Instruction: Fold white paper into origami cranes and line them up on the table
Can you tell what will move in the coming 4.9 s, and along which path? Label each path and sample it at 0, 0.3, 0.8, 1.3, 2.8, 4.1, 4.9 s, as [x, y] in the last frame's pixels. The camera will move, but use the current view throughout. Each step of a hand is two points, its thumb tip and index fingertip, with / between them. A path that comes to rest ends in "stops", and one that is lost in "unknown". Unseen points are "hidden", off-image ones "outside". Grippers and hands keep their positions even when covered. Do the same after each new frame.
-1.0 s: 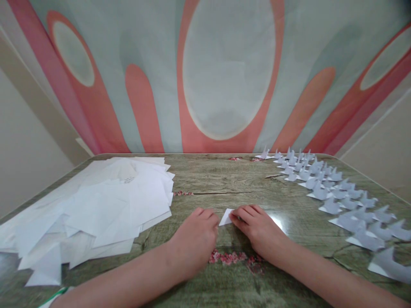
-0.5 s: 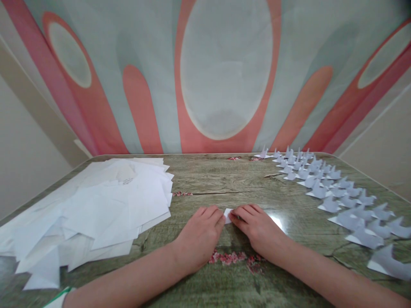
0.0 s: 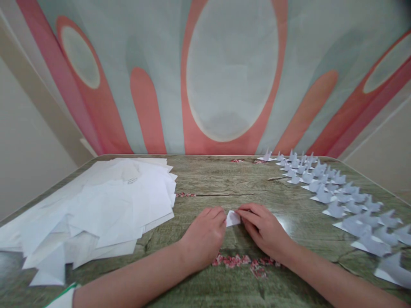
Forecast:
small folded white paper: [232, 218] [233, 218] [242, 211] [245, 204] [239, 210] [237, 209] [240, 204]
left hand: [223, 232]/[228, 225] [226, 230]/[229, 224] [237, 213]/[237, 213] [242, 211]/[238, 214] [238, 204]/[237, 209] [238, 206]/[237, 207] [236, 202]/[242, 199]
right hand: [245, 221]/[234, 215] [236, 223]/[237, 213] [243, 214]/[243, 203] [245, 206]/[245, 208] [246, 207]/[246, 210] [244, 207]/[244, 214] [247, 201]/[243, 200]

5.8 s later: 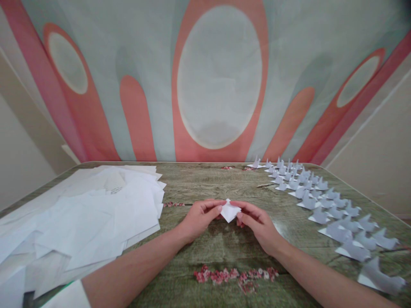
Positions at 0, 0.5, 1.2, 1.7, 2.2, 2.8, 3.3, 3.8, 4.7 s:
small folded white paper: [229, 211] [230, 212] [230, 217] [236, 219] [237, 221] [235, 221] [223, 216] [219, 221] [219, 222]
left hand: [224, 209]/[229, 205] [229, 222]/[233, 207] [225, 222]/[233, 207] [230, 228]/[235, 205] [230, 231]/[235, 207] [230, 228]/[235, 207] [217, 216]/[227, 209] [215, 219]/[222, 213] [216, 220]/[222, 214]
right hand: [238, 215]/[232, 206] [234, 215]/[232, 206] [233, 218]/[230, 211] [233, 219]/[230, 210] [233, 222]/[230, 211] [233, 221]/[228, 210] [238, 217]/[228, 208] [229, 224]/[222, 218] [224, 223]/[220, 216]

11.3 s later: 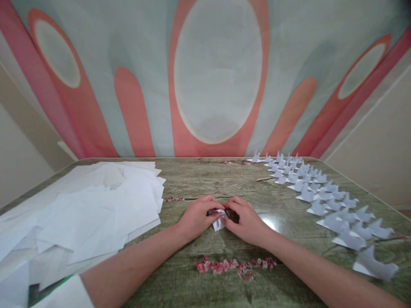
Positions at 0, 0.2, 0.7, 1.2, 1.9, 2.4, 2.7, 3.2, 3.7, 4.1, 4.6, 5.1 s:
left hand: [222, 214]/[227, 213] [222, 214]/[227, 213] [222, 213]/[228, 211] [222, 212]/[227, 212] [218, 216]/[228, 214] [216, 215]/[225, 214] [216, 216]/[225, 213] [216, 217]/[226, 213] [212, 216]/[226, 215] [213, 218]/[226, 217] [215, 218]/[225, 218] [213, 217]/[214, 214]
right hand: [225, 219]/[221, 212] [225, 218]/[220, 211] [227, 215]/[226, 211] [229, 211]/[226, 216] [228, 213]/[225, 215] [226, 216]/[219, 217] [226, 216]/[219, 218] [225, 217]/[218, 217] [226, 219]/[226, 218] stops

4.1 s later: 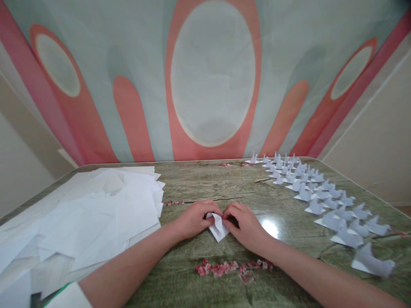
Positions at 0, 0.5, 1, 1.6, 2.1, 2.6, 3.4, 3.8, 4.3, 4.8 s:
left hand: [212, 220]/[226, 219] [214, 221]/[224, 220] [212, 219]/[213, 217] [207, 226]/[205, 224] [217, 231]/[213, 231] [219, 226]/[219, 228] [218, 226]/[220, 228] [217, 226]/[212, 218] [219, 221]/[222, 218] [220, 223]/[224, 221]
right hand: [225, 220]/[225, 222] [225, 219]/[224, 223] [225, 218]/[224, 220] [225, 224]/[217, 218] [224, 225]/[217, 219] [223, 225]/[219, 223] stops

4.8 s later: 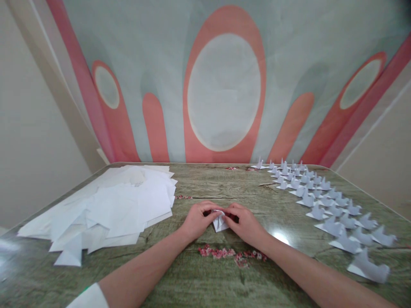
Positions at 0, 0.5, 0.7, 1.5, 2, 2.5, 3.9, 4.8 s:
left hand: [221, 213]/[225, 212] [221, 212]/[225, 211] [220, 211]/[226, 212] [223, 224]/[227, 212] [223, 227]/[228, 213] [225, 225]/[229, 216] [223, 222]/[229, 221] [225, 229]/[228, 221]
right hand: [224, 217]/[220, 216] [225, 217]/[221, 216] [225, 217]/[220, 215] [227, 218]/[222, 218] [229, 217]/[226, 218] [229, 218]/[230, 219] [229, 218]/[230, 220] [238, 215]/[227, 215]

